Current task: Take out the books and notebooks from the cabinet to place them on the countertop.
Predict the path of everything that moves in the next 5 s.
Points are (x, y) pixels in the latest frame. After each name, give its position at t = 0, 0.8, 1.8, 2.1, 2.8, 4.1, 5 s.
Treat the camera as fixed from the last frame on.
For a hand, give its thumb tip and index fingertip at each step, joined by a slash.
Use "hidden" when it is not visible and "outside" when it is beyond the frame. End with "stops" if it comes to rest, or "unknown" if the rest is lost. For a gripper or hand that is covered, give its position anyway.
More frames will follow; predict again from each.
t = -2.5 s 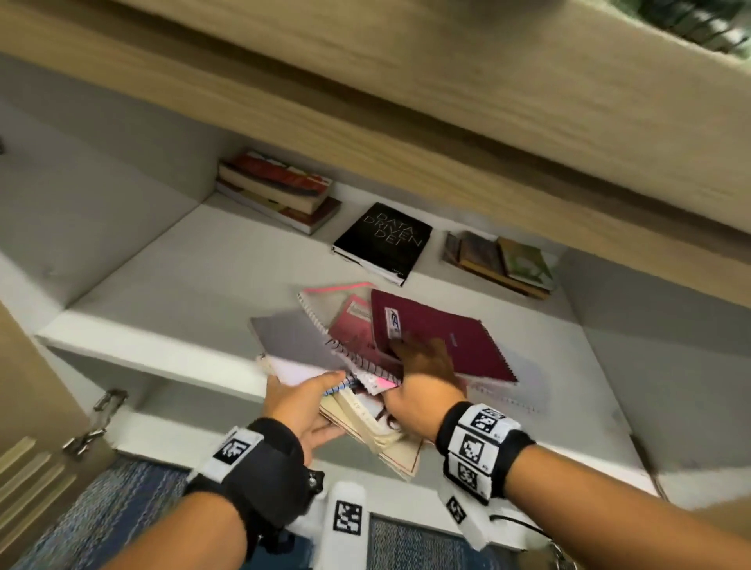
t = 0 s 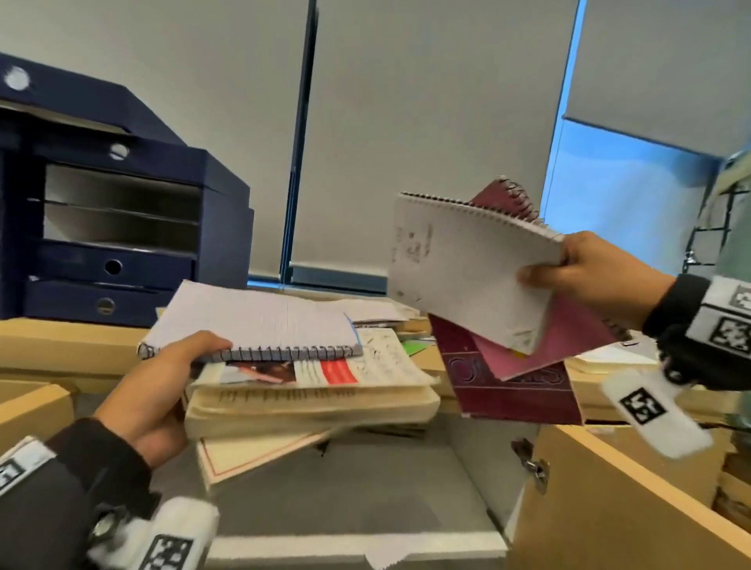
white spiral notebook: (256, 322) (326, 299) (324, 306) (324, 306) (324, 306) (324, 306) hidden
thick cream paperback: (323, 382) (380, 310) (386, 314) (386, 314) (386, 314) (386, 314) hidden
cream cookbook: (261, 452) (379, 324) (381, 333) (381, 333) (381, 333) (381, 333) hidden
bunch of pink and maroon notebooks: (499, 300) (470, 302) (482, 324) (482, 324) (482, 324) (482, 324) hidden
loose white paper sheet: (385, 550) (385, 550) (385, 550) (391, 537) (484, 358) (424, 360) hidden
black Data-Driven DEI book: (313, 432) (313, 432) (313, 432) (313, 432) (313, 432) (313, 432) (298, 428)
left hand: (236, 347)/(248, 353) (368, 284)/(371, 295) (391, 355)/(377, 324) (391, 375)/(373, 324) (391, 372)/(373, 321) (335, 389)/(327, 350) (258, 562)/(254, 517)
right hand: (522, 276)/(530, 287) (503, 308)/(496, 297) (417, 475)/(404, 463) (412, 557)/(393, 510) (515, 382)/(494, 365) (419, 437)/(416, 395) (317, 445)/(316, 459)

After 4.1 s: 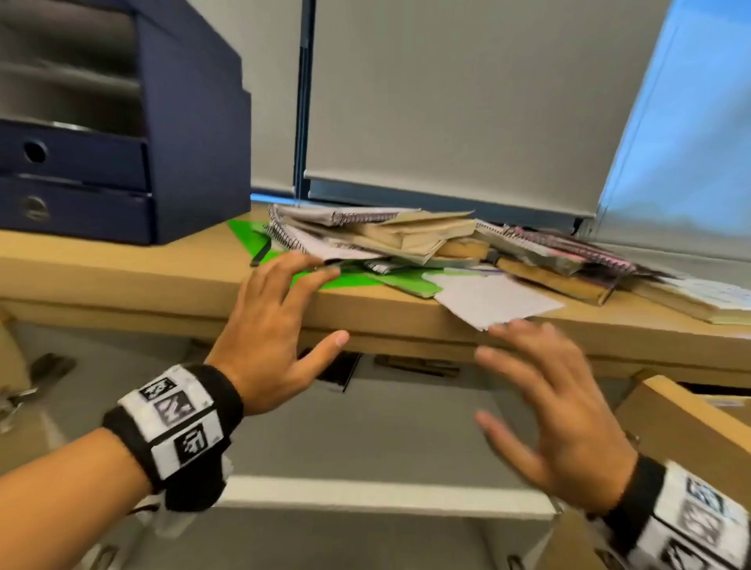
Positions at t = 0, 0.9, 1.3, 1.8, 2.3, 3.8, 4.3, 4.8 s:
black Data-Driven DEI book: (338, 369) (318, 360) (315, 373) (313, 439) (236, 442) (210, 424) stops
left hand: (347, 334)/(337, 275) (267, 507)/(264, 457) (269, 498)/(268, 455) (269, 424)/(261, 422) (209, 427)/(204, 437) (190, 442)/(185, 411) stops
right hand: (475, 414)/(473, 350) (338, 378)/(337, 394) (334, 391)/(333, 403) (344, 425)/(349, 427) (275, 418)/(260, 412) (257, 363)/(265, 345) (245, 360)/(261, 354) (267, 366)/(271, 357)

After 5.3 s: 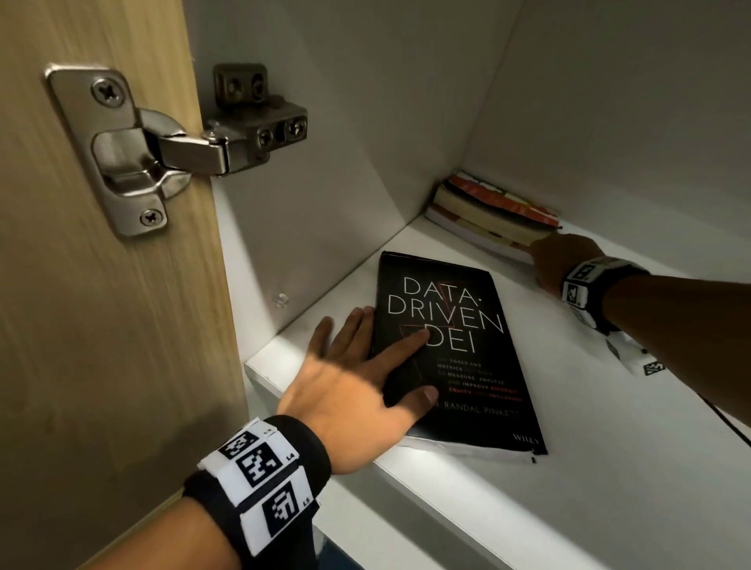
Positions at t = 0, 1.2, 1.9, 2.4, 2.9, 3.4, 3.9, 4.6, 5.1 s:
black Data-Driven DEI book: (455, 350) (455, 350) (455, 350) (462, 358) (465, 359) (468, 361) (471, 387) hidden hidden
red Surrounded by Bad Bosses paperback: (495, 209) (719, 387) (673, 377) (599, 388) (597, 391) (604, 393) (630, 445) hidden hidden
maroon and yellow manual: (483, 236) (620, 410) (602, 416) (570, 477) (572, 489) (587, 496) (599, 566) hidden hidden
left hand: (433, 391)/(426, 315) (431, 381)/(426, 318) (444, 389)/(408, 322) (466, 400)/(435, 319) (463, 403)/(436, 315) (467, 399)/(449, 312) (462, 400)/(446, 376) unknown
right hand: (540, 264)/(542, 257) (621, 524)/(635, 502) (734, 417)/(750, 412) (653, 433)/(645, 420) (637, 413)/(606, 398) (630, 417)/(608, 407) (690, 484)/(647, 457) unknown

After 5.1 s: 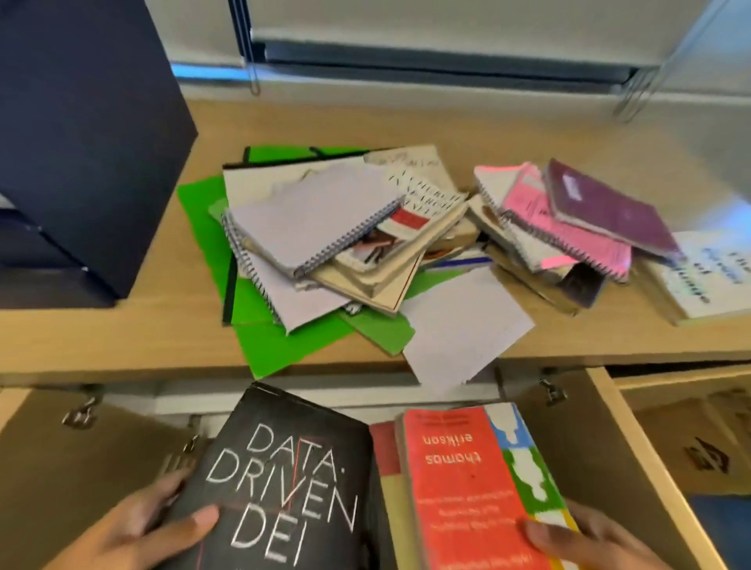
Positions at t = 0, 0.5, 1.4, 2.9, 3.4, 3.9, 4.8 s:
black Data-Driven DEI book: (294, 356) (341, 198) (351, 209) hidden hidden hidden hidden
red Surrounded by Bad Bosses paperback: (483, 488) (531, 218) (713, 257) hidden hidden hidden hidden
maroon and yellow manual: (393, 494) (459, 235) (477, 206) stops
stack of thin books with Tennis booklet: hidden hidden hidden (393, 258) (380, 254) (345, 323) hidden
right hand: (548, 540)/(524, 494) (559, 217)/(537, 219) (749, 271)/(742, 265) (382, 283)/(392, 261) (359, 272)/(367, 254) (322, 365)/(333, 342) unknown

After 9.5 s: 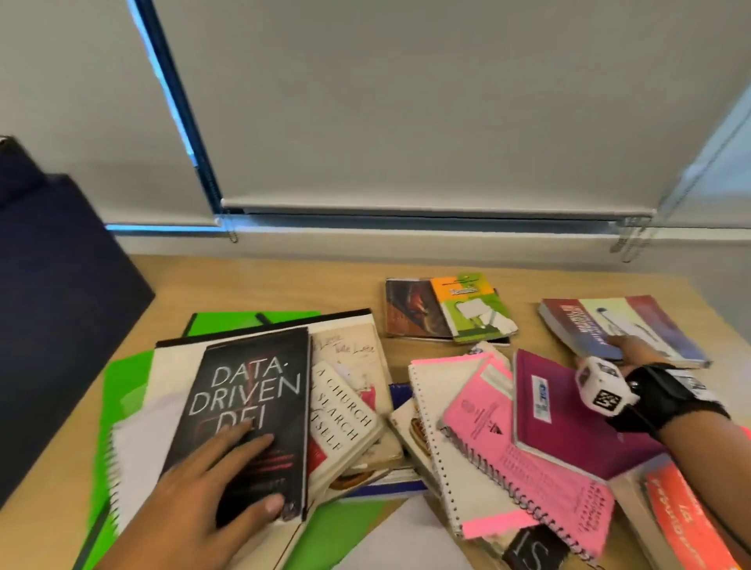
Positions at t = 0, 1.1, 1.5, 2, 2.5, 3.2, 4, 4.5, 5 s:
white spiral notebook: (158, 441) (158, 441) (158, 441) (158, 441) (158, 441) (254, 443) (273, 416) (491, 446) (551, 355)
loose white paper sheet: (405, 541) (405, 541) (405, 541) (405, 541) (405, 541) (405, 541) (410, 565) (498, 479) (533, 378)
black Data-Driven DEI book: (246, 417) (267, 458) (288, 469) (277, 446) (384, 398) (608, 346) (601, 339) stops
maroon and yellow manual: (622, 331) (595, 348) stops
left hand: (280, 514)/(278, 442) (231, 476)/(250, 399) (230, 501)/(252, 410) (222, 418)/(219, 382) (227, 426)/(223, 386) (291, 563)/(304, 502) (244, 470)/(281, 435) (440, 388)/(468, 372) (263, 407)/(273, 374)
right hand: (605, 338)/(588, 347) (269, 475)/(297, 466) (293, 483)/(328, 449) (298, 455)/(314, 426) (410, 393)/(411, 380) (605, 353)/(605, 353) outside outside/(511, 507) (604, 431)/(574, 402)

